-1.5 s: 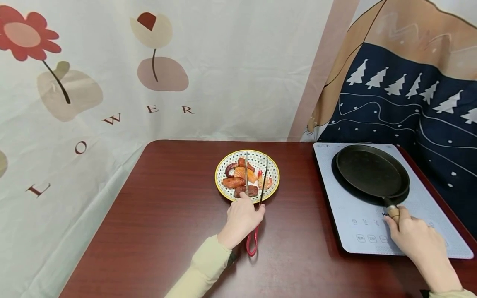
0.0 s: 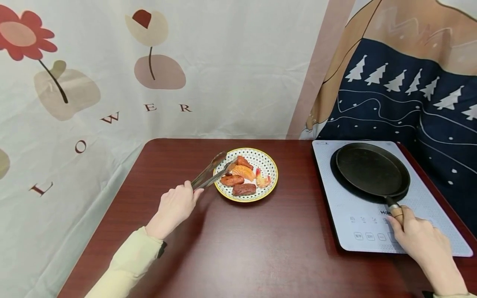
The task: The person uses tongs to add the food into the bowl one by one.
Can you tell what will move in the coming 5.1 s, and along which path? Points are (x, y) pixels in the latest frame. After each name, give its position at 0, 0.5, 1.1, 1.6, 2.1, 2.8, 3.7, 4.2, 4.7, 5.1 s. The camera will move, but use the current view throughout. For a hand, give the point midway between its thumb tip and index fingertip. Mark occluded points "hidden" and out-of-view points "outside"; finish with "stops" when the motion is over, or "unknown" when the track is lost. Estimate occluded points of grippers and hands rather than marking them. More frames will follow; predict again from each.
metal tongs with red handle: (198, 183) (197, 181) (199, 183) (201, 178) (212, 174) (255, 165) (295, 167) (315, 166) (326, 163) (327, 157)
dark red octopus tentacle: (228, 168) (228, 168) (228, 167) (231, 161) (245, 157) (288, 151) (330, 158) (350, 159) (355, 158) (355, 154)
left hand: (187, 193) (186, 190) (186, 192) (189, 186) (202, 181) (244, 171) (284, 173) (307, 172) (317, 168) (318, 163)

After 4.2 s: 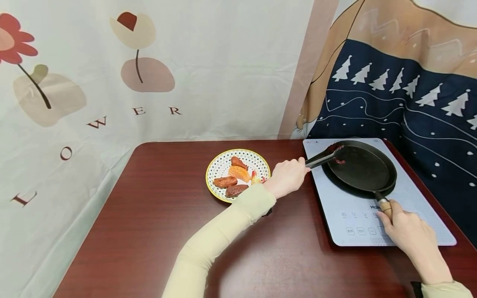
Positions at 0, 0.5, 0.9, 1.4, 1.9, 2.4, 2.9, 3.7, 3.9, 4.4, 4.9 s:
metal tongs with red handle: (306, 165) (317, 162) (318, 156) (317, 153) (313, 153) (300, 158) (278, 161) (205, 182) (199, 183) (183, 184) (178, 178)
left hand: (298, 171) (309, 167) (309, 162) (309, 161) (304, 159) (291, 162) (267, 166) (196, 189) (190, 191) (173, 190) (168, 184)

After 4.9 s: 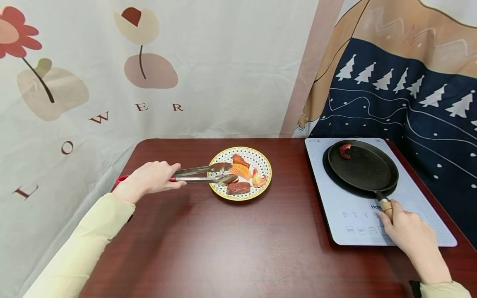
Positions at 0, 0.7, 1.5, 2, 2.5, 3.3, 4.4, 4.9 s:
metal tongs with red handle: (180, 175) (180, 179) (180, 177) (188, 174) (208, 171) (248, 160) (302, 159) (317, 160)
orange-brown chicken wing: (227, 178) (227, 177) (227, 171) (234, 167) (254, 163) (293, 153) (345, 147) (357, 147)
left hand: (170, 181) (170, 184) (169, 184) (179, 181) (198, 176) (238, 166) (293, 162) (310, 166)

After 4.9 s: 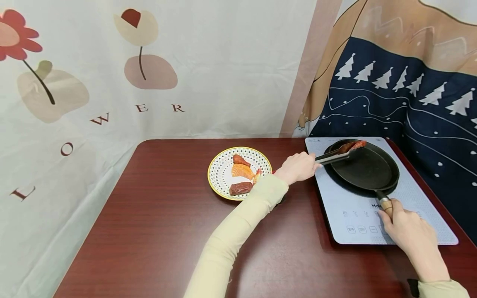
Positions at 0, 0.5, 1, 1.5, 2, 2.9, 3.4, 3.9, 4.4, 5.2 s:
metal tongs with red handle: (317, 160) (328, 160) (331, 161) (329, 159) (326, 155) (311, 153) (287, 164) (263, 171) (226, 173) (199, 166)
left hand: (310, 165) (321, 167) (323, 168) (320, 167) (317, 162) (302, 158) (279, 169) (254, 177) (219, 178) (191, 172)

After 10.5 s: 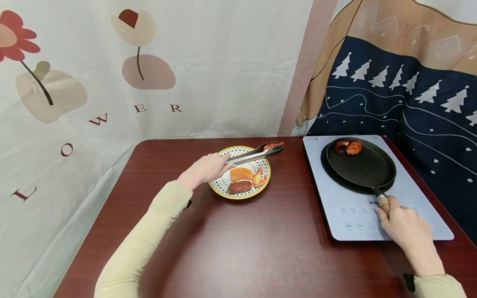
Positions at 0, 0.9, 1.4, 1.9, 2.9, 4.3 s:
metal tongs with red handle: (232, 161) (272, 158) (289, 161) (299, 162) (306, 164) (306, 158)
reddish-brown chicken drumette: (274, 147) (318, 146) (333, 150) (339, 153) stops
left hand: (224, 166) (265, 162) (281, 165) (292, 167) (297, 168) (296, 162)

